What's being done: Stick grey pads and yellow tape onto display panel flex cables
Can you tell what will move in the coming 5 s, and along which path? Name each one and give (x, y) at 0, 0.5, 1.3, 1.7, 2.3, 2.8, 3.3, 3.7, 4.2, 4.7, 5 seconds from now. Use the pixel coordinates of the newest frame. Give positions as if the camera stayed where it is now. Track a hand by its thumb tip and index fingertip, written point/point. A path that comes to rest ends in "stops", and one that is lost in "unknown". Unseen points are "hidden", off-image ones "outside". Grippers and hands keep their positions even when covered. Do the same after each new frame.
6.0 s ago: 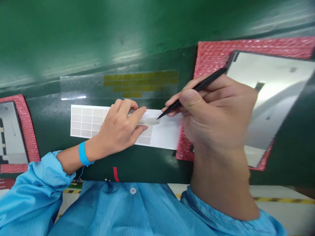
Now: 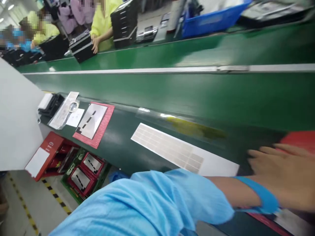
black tweezers: hidden hidden (111, 121) (115, 121) (162, 129) (232, 129) (258, 123) (256, 123) (254, 123) (251, 122) (250, 121)
display panel on pink bubble wrap: hidden hidden (96, 125) (99, 125) (97, 116) stops

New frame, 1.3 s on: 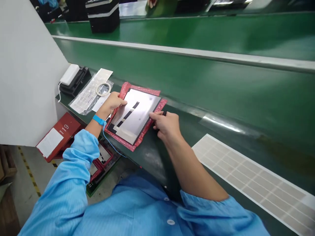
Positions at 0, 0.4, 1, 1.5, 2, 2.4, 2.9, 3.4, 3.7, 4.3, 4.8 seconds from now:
black tweezers: (160, 115) (161, 114) outside hidden outside outside outside outside outside outside outside
display panel on pink bubble wrap: (134, 115) (136, 115) (140, 103) stops
left hand: (127, 103)/(126, 101) (125, 96)/(125, 95) (254, 163)/(255, 163) outside outside outside outside outside outside outside outside
right hand: (149, 113)/(155, 115) (153, 116)/(155, 118) outside unknown

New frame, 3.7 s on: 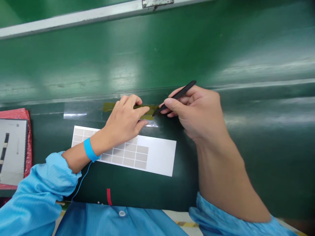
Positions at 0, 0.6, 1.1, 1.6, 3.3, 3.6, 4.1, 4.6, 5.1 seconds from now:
black tweezers: (175, 98) (173, 98) (179, 98) (267, 78) (274, 91) outside outside outside outside
yellow tape piece: (149, 117) (149, 118) (154, 118) (210, 97) (239, 109) (307, 117) outside outside outside
left hand: (145, 121)/(146, 115) (146, 121)/(146, 115) (144, 121)/(146, 113) (139, 106)/(143, 100) unknown
right hand: (163, 102)/(169, 99) (161, 103)/(167, 99) (168, 99)/(175, 99) (269, 70)/(243, 83) outside/(270, 80) outside outside outside outside

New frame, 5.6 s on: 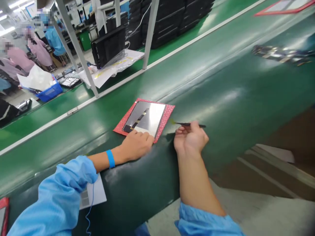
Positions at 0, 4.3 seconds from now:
black tweezers: (190, 125) (160, 168)
display panel on pink bubble wrap: (145, 119) (157, 158)
yellow tape piece: (172, 122) (133, 179)
left hand: (149, 141)/(147, 142) (148, 208)/(142, 182)
right hand: (192, 119)/(190, 125) (155, 165)/(157, 168)

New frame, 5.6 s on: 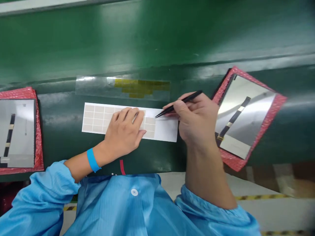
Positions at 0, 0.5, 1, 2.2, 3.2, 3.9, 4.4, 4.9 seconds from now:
black tweezers: (179, 104) (180, 104) (176, 105) (290, 123) (285, 126) (290, 124) (294, 123) (310, 130)
grey pad: (150, 121) (150, 121) (152, 121) (234, 132) (230, 134) (232, 134) (229, 134) hidden
left hand: (144, 129)/(143, 114) (144, 131)/(146, 113) (144, 131)/(146, 112) (219, 133)/(224, 126) (219, 134)/(227, 126) (224, 137)/(234, 129) (222, 139)/(239, 129) (216, 144)/(234, 130)
right hand: (174, 102)/(181, 102) (169, 103)/(179, 102) (169, 103)/(177, 103) (274, 120)/(276, 122) (273, 121)/(272, 125) unknown

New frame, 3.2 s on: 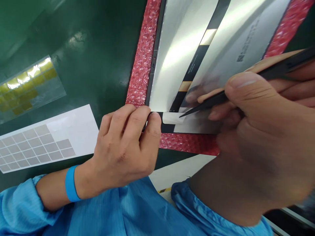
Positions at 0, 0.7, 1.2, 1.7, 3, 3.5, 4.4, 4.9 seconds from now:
black tweezers: (249, 84) (256, 80) (261, 77) (295, 83) hidden hidden (1, 175) outside
display panel on pink bubble wrap: (209, 56) (209, 56) (209, 56) (209, 56) (176, 73) (87, 131) outside outside
left hand: (149, 131)/(155, 118) (155, 134)/(166, 117) (156, 135)/(173, 116) (158, 138)/(173, 113) (164, 89)/(152, 80) unknown

